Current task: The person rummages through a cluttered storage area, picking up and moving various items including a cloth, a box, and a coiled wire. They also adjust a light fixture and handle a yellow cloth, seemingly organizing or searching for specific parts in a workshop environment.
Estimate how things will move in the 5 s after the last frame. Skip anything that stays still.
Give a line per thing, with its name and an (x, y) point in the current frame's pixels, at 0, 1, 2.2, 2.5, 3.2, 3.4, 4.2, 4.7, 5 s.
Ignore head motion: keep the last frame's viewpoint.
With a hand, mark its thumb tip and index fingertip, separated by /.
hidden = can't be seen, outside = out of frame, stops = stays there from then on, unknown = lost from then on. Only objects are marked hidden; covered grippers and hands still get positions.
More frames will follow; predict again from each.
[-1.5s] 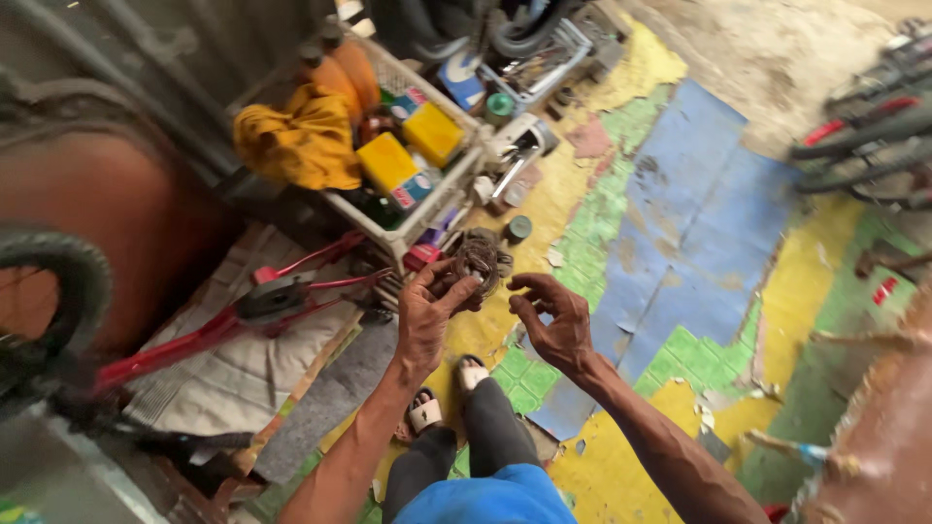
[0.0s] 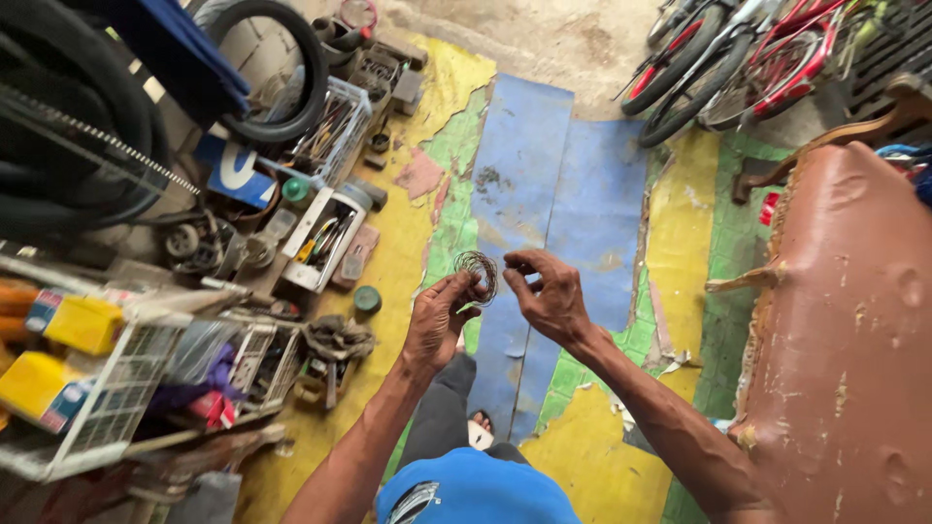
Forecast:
small coil of wire: (475, 277) (423, 69) outside outside outside outside outside outside outside
left hand: (460, 276)/(470, 278) (420, 77)/(428, 74) outside outside outside outside outside outside outside
right hand: (508, 272)/(508, 260) (446, 92)/(446, 79) outside outside outside outside outside outside outside

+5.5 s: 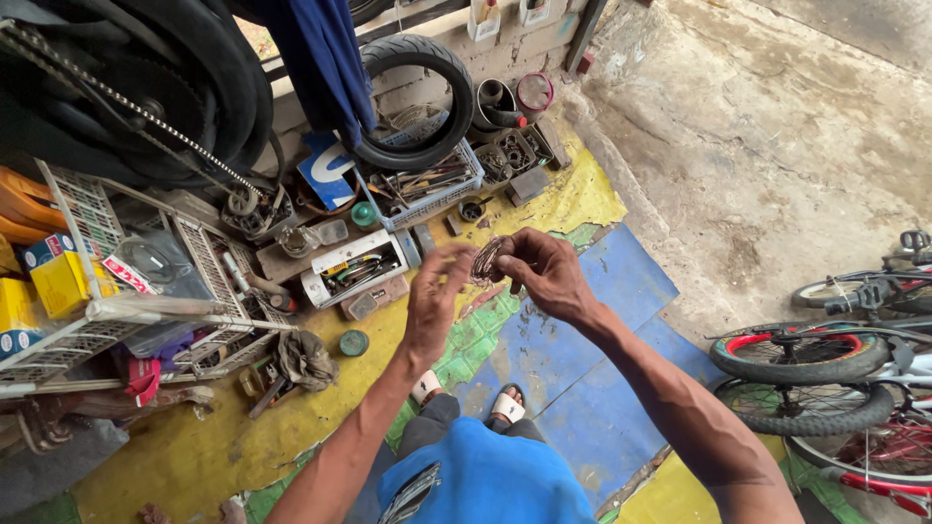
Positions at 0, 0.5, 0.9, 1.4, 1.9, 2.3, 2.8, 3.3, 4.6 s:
small coil of wire: (491, 259) (489, 253) (493, 266) (491, 253) (490, 266) (475, 273) (455, 273) (454, 276) (398, 271)
left hand: (470, 264)/(472, 255) (473, 263)/(486, 258) (481, 270)/(497, 273) (476, 263)/(488, 263) (476, 268)/(488, 275) (453, 266)/(462, 274) (454, 258)/(460, 269) (459, 265)/(459, 277) (400, 258)/(406, 270)
right hand: (501, 258)/(502, 259) (515, 257)/(512, 257) (508, 259)/(507, 246) (496, 291)/(501, 283) (526, 269)/(524, 270) (542, 270)/(540, 269) (555, 284)/(560, 283) (527, 265)/(522, 242) (447, 262)/(445, 260)

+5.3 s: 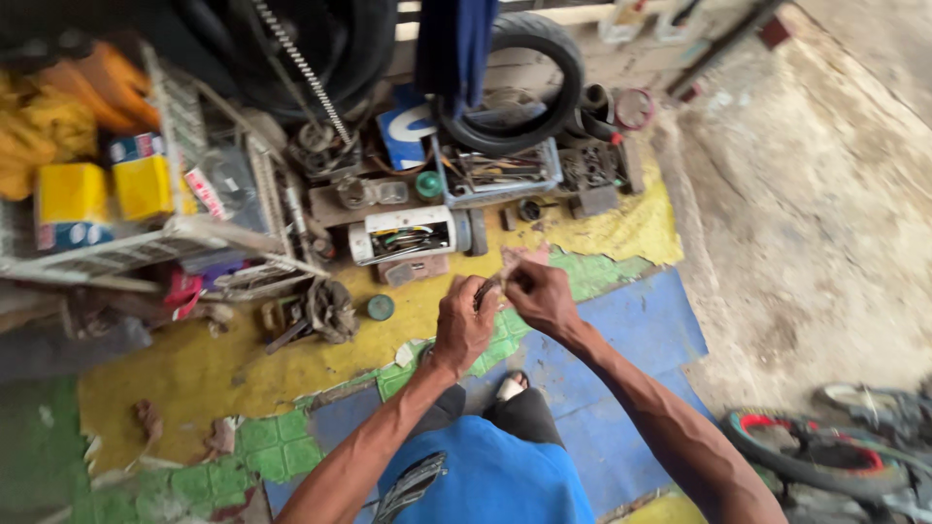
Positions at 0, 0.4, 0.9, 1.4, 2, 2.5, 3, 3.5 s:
small coil of wire: (486, 295) (475, 296) (322, 374) outside outside outside outside outside
left hand: (493, 288)/(489, 288) (483, 287)/(483, 301) (317, 367)/(320, 366) outside outside outside outside outside
right hand: (509, 283)/(513, 285) (510, 283)/(511, 287) (351, 345)/(351, 337) outside outside outside outside outside

